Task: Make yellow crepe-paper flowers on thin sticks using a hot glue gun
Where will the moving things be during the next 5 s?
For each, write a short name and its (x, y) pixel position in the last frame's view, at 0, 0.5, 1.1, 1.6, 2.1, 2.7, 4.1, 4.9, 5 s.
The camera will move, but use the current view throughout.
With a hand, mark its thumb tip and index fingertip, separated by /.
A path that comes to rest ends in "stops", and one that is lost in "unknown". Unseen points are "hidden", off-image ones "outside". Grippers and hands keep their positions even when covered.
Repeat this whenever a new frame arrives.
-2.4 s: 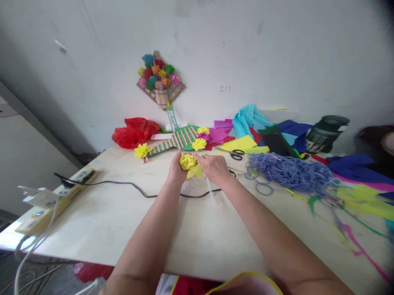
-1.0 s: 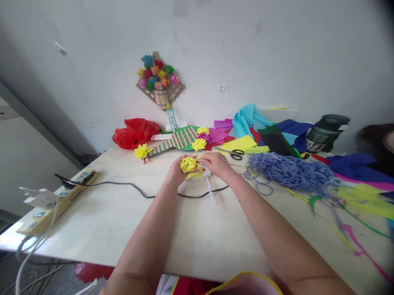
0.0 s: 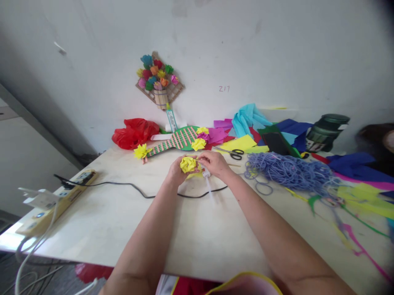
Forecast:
left hand: (186, 156)/(196, 156) (185, 155)/(196, 155) (187, 156)/(195, 157) (187, 156)/(196, 157) (185, 153)/(196, 158) (187, 154)/(196, 159) (187, 158)/(185, 156) stops
right hand: (199, 160)/(197, 160) (199, 160)/(198, 165) (203, 162)/(191, 156) (202, 163)/(191, 154) (201, 164)/(193, 153) (203, 162)/(194, 154) stops

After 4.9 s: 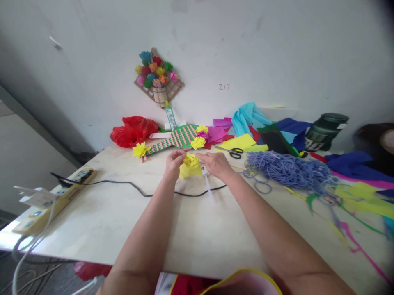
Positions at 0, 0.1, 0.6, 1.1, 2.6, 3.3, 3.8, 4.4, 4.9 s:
yellow crepe-paper flower: (191, 161) (191, 161) (190, 164) (188, 164) (187, 164) (186, 164) (186, 164) (183, 159) (183, 158)
thin wooden stick: hidden hidden (236, 173) (232, 166) (231, 163) (231, 163) (231, 164) (202, 156) (202, 156)
left hand: (187, 156)/(185, 156) (187, 156)/(185, 156) (183, 149)/(193, 156) (183, 151)/(191, 156) (184, 152)/(190, 156) (184, 153)/(190, 157) (183, 152)/(189, 156) (174, 152)/(185, 152) (168, 153)/(183, 150)
right hand: (205, 160)/(195, 153) (205, 160)/(195, 154) (202, 161)/(193, 156) (199, 160)/(199, 159) (198, 159)/(200, 161) (198, 159)/(199, 161) (198, 160)/(200, 162) (202, 157)/(205, 159) (203, 156)/(204, 158)

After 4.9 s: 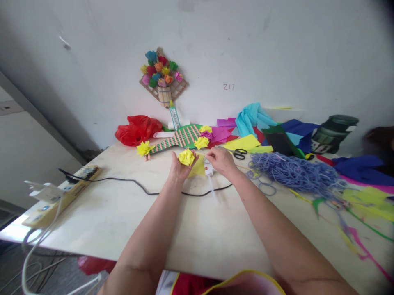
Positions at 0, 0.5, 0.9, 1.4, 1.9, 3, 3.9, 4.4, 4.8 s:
yellow crepe-paper flower: (187, 157) (187, 157) (187, 156) (190, 157) (196, 158) (190, 162) (181, 160) stops
thin wooden stick: (206, 156) (205, 157) (205, 160) (206, 156) (214, 153) (220, 145) (203, 159) (203, 163) (203, 163)
left hand: (172, 152)/(187, 149) (176, 152)/(186, 147) (177, 149)/(186, 146) (184, 151)/(188, 148) (184, 152)/(194, 147) (187, 156)/(193, 151) (175, 154)/(179, 152) stops
right hand: (207, 156)/(207, 158) (206, 157)/(205, 159) (205, 158)/(206, 161) (200, 161)/(200, 163) (206, 157)/(202, 154) (214, 146)/(210, 155) (209, 159)/(209, 162) stops

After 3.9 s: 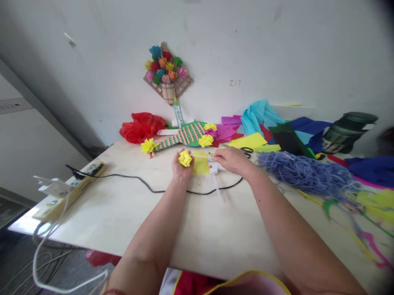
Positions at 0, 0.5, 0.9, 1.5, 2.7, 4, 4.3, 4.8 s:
right hand: (214, 158)/(214, 160) (215, 160)/(215, 163) (216, 160)/(215, 162) (214, 159)/(214, 161) (210, 161)/(211, 161) (207, 161)/(207, 164) (204, 162)/(205, 162) (204, 162)/(206, 162)

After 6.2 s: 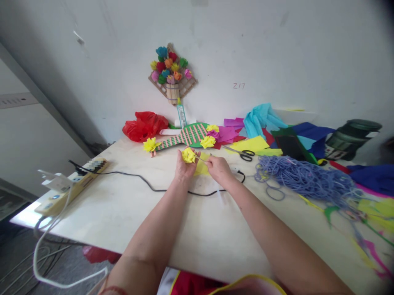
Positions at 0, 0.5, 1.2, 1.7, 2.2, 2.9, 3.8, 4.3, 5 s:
left hand: (179, 149)/(187, 148) (180, 150)/(189, 148) (181, 150)/(188, 149) (191, 154)/(190, 148) (193, 154)/(190, 151) stops

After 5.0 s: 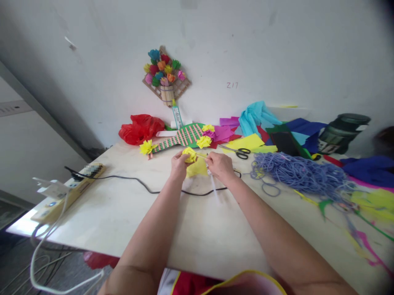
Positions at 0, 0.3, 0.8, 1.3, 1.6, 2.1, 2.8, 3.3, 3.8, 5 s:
yellow crepe-paper flower: (190, 155) (189, 156) (188, 158) (189, 156) (190, 155) (189, 155) (186, 152) (183, 152) (193, 156) (200, 158)
thin wooden stick: (204, 157) (203, 157) (202, 158) (204, 156) (203, 155) (203, 158) (202, 155) (205, 156) (216, 148) (218, 152)
left hand: (190, 155)/(190, 150) (190, 156)/(190, 152) (189, 157)/(189, 152) (189, 157)/(188, 150) (190, 156)/(188, 152) (189, 156)/(189, 153) (186, 153)/(184, 148) (182, 153)/(178, 150) (192, 157)/(192, 153) (191, 152)/(197, 149)

